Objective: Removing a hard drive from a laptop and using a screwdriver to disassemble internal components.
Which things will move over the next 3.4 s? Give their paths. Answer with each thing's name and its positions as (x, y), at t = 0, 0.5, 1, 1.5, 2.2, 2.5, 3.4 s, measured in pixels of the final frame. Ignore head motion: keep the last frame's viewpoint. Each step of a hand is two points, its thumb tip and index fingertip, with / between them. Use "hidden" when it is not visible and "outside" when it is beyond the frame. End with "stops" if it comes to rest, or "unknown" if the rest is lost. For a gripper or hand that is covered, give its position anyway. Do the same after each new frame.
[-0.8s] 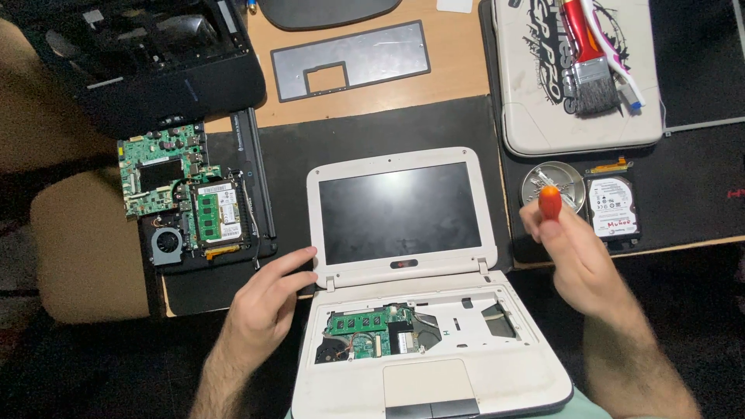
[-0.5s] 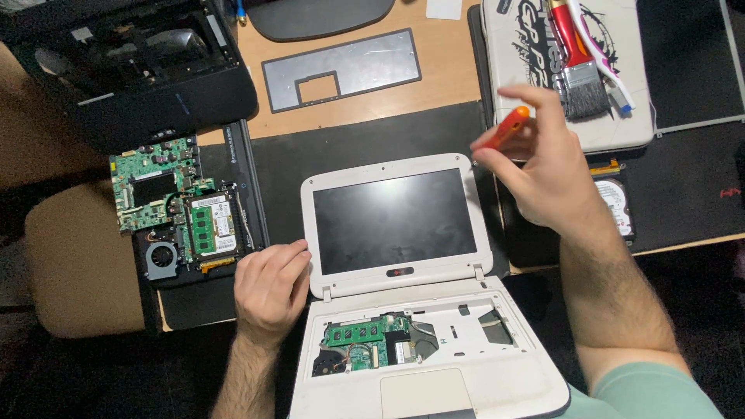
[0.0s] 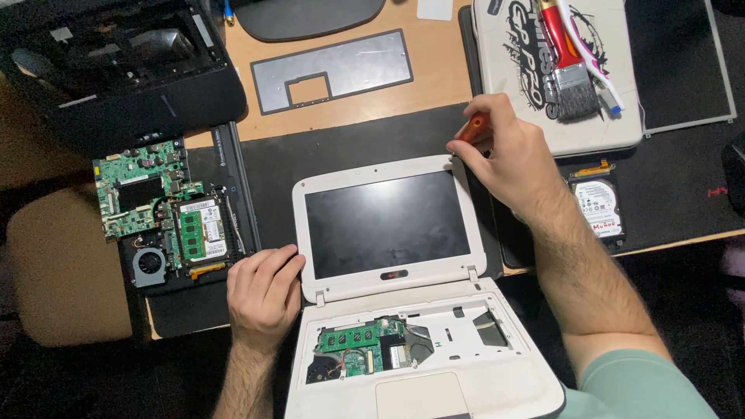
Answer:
left hand: (289, 265)/(301, 257) (286, 264)/(300, 257) (284, 262)/(301, 257) (290, 252)/(308, 244) (286, 252)/(306, 244) (287, 252)/(306, 245) (289, 256)/(303, 239)
right hand: (452, 149)/(471, 117) (472, 138)/(453, 101) (470, 124)/(462, 114) (466, 126)/(468, 117) (460, 130)/(461, 117) (457, 136)/(463, 117) (458, 130)/(458, 109)

